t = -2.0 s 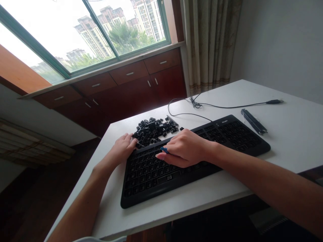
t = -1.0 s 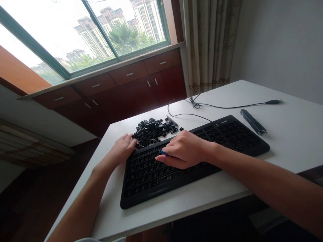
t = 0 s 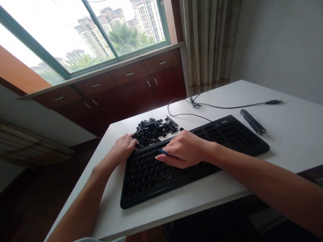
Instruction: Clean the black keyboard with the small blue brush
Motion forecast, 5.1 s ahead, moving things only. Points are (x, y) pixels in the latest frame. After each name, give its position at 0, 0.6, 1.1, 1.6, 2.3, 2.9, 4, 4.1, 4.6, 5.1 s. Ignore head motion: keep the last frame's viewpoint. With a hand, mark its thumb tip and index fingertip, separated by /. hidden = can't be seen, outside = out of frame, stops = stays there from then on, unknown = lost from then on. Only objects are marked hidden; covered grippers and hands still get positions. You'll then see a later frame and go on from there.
small blue brush: (165, 153) (166, 146) (167, 146) (165, 146) (166, 147) (165, 149) (165, 151) (165, 150) (165, 146) (166, 146)
right hand: (160, 161)/(175, 157) (160, 153)/(173, 152) (161, 155)/(176, 154) (160, 152)/(173, 151) (161, 155)/(175, 154) (161, 156)/(173, 154) (160, 156)/(174, 154) (160, 156)/(174, 154) (160, 152)/(173, 152) (161, 153)/(175, 152)

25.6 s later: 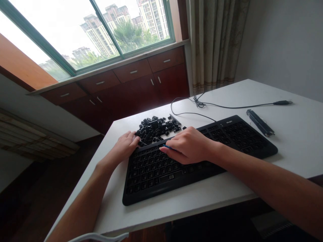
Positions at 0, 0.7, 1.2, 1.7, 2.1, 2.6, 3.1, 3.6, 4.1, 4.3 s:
small blue brush: (169, 147) (169, 147) (169, 148) (168, 149) (167, 151) (167, 152) (166, 154) stops

